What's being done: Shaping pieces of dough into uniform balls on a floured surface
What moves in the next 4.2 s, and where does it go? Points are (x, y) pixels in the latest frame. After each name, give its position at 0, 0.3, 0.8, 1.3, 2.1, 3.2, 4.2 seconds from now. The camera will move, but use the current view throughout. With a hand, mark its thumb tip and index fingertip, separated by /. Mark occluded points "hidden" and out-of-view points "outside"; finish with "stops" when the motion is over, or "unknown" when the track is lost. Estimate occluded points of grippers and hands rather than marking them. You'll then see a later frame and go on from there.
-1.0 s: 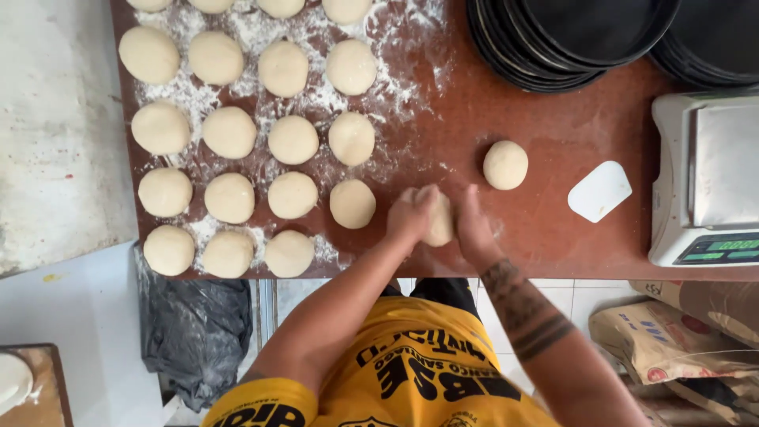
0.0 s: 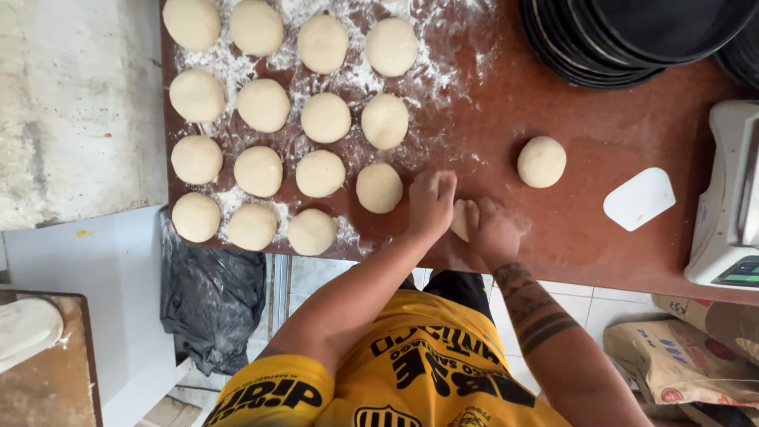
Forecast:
dough ball: (467, 221) (462, 195) (456, 204) (462, 212) stops
left hand: (459, 178)/(456, 176) (451, 164)/(460, 177) (458, 198)/(452, 174) (456, 176)/(457, 185) (439, 179)/(459, 161) (448, 181)/(463, 177) (448, 177)/(471, 173)
right hand: (456, 195)/(467, 206) (495, 182)/(497, 168) (510, 175)/(489, 171) (473, 177)/(468, 181) (449, 220)/(461, 182) (457, 196)/(465, 195) (460, 197)/(473, 207)

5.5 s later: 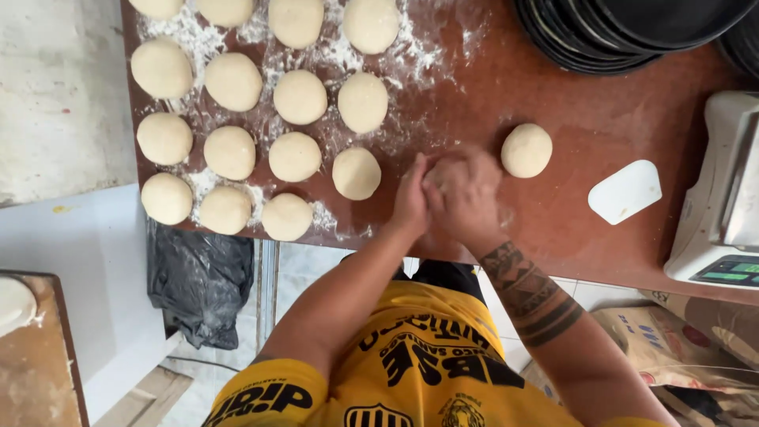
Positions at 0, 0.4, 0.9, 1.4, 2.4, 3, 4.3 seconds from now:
dough ball: (440, 186) (444, 183) (445, 181) (458, 176) hidden (451, 185) (386, 231)
dough ball: (527, 151) (527, 151) (527, 151) (527, 151) (527, 151) (520, 154) outside
left hand: (434, 155)/(448, 153) (423, 155)/(440, 153) (415, 154)/(434, 144) (414, 156)/(446, 135) (445, 156)/(426, 146) (463, 202)/(445, 167) (381, 221)/(371, 215)
right hand: (424, 184)/(435, 178) (449, 175)/(452, 173) (436, 157)/(450, 161) (434, 179)/(463, 164) (496, 164)/(473, 160) (518, 169)/(545, 145) (423, 165)/(420, 148)

